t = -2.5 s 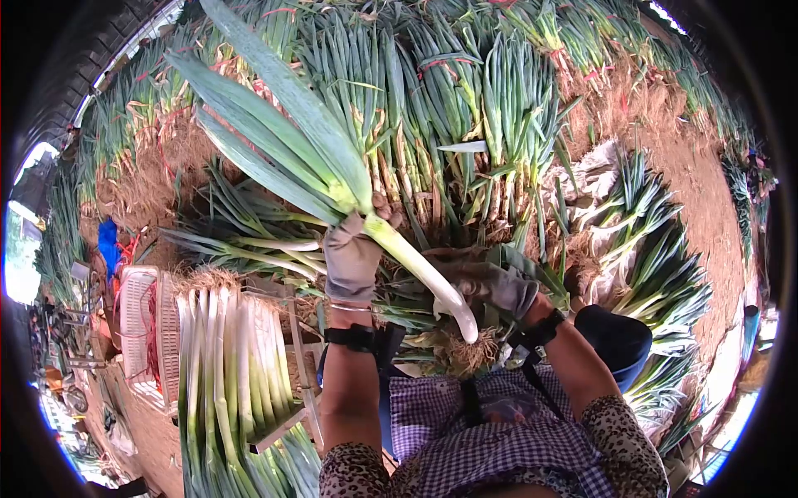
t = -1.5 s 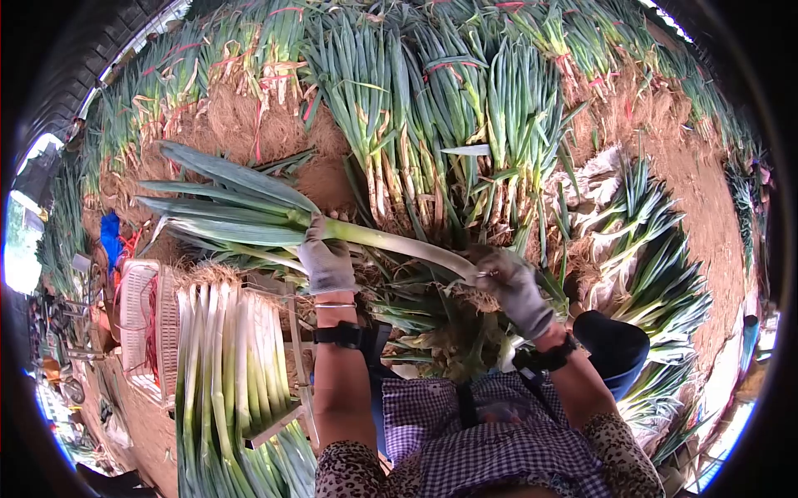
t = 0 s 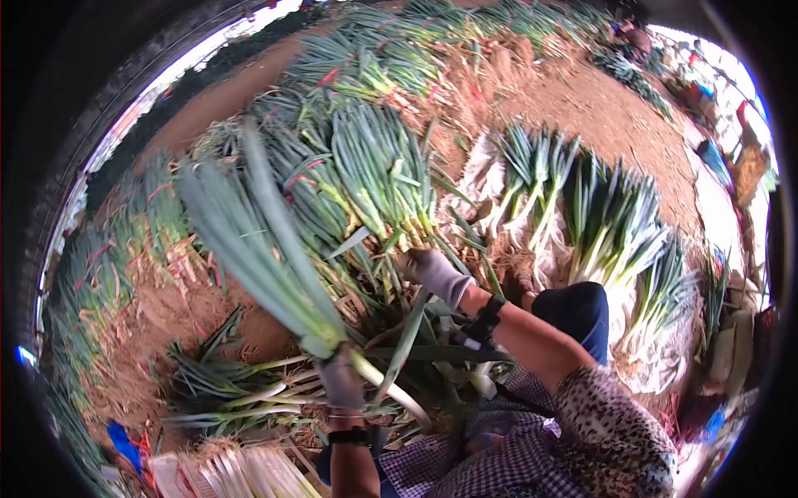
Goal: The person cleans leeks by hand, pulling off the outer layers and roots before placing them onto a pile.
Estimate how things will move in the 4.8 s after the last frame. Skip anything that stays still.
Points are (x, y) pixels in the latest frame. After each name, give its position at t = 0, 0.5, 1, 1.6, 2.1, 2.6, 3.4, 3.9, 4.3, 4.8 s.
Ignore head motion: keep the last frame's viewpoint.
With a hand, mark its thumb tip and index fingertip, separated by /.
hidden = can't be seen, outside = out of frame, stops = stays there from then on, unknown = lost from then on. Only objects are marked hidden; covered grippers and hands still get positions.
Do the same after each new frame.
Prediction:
leek with thick curved white stem: (318, 334) (312, 267) (516, 189) stops
leek with long pale green stem: hidden hidden hidden hidden hidden (338, 271) (333, 271) (355, 300) (323, 320) (304, 329)
left hand: (344, 344)/(338, 334) (385, 246)/(364, 228) (398, 332)/(394, 325) (378, 349)/(372, 340) (369, 381)/(357, 363) (366, 384)/(359, 368) (383, 359)/(373, 345) (379, 344)/(372, 338) (334, 321)/(343, 310) (309, 343)/(304, 330)
right hand: (396, 261)/(401, 265) (440, 370)/(431, 362) (450, 286)/(459, 275) (351, 328)/(347, 316) (392, 368)/(390, 362) (365, 314)/(364, 303) (362, 300)/(355, 302) (406, 339)/(403, 338) (449, 397)/(441, 359) (345, 356)/(334, 340)

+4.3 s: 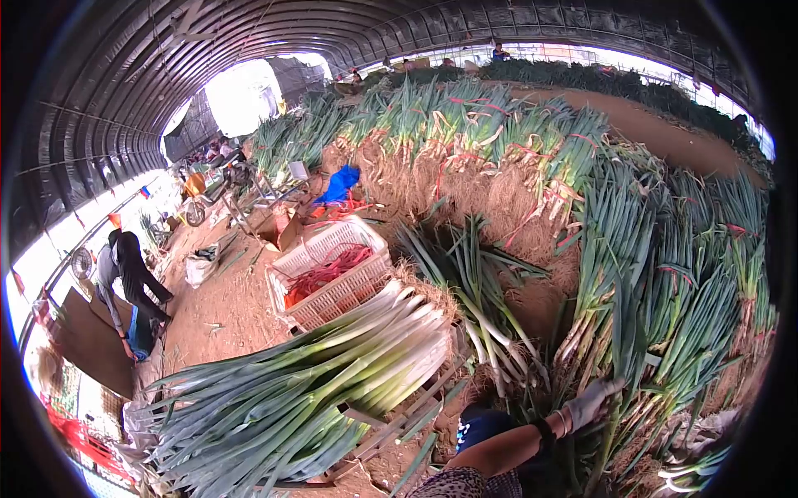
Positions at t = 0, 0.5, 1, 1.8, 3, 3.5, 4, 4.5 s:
leek with long pale green stem: (620, 373) (608, 360) (594, 379) (610, 383) (594, 352) (592, 351) (575, 350) (578, 349)
left hand: (622, 383)/(623, 384) (607, 372)/(609, 361) (600, 385)/(604, 378) (602, 392)/(607, 383) (601, 365)/(601, 355) (591, 357)/(599, 355) (582, 347)/(585, 344) (585, 350)/(593, 345)
right hand: outside/(601, 480) (588, 402)/(597, 388) (581, 431)/(592, 417) (604, 423)/(616, 405) (603, 458)/(619, 446) (602, 388)/(615, 377) (587, 446)/(604, 437) (593, 445)/(597, 445)

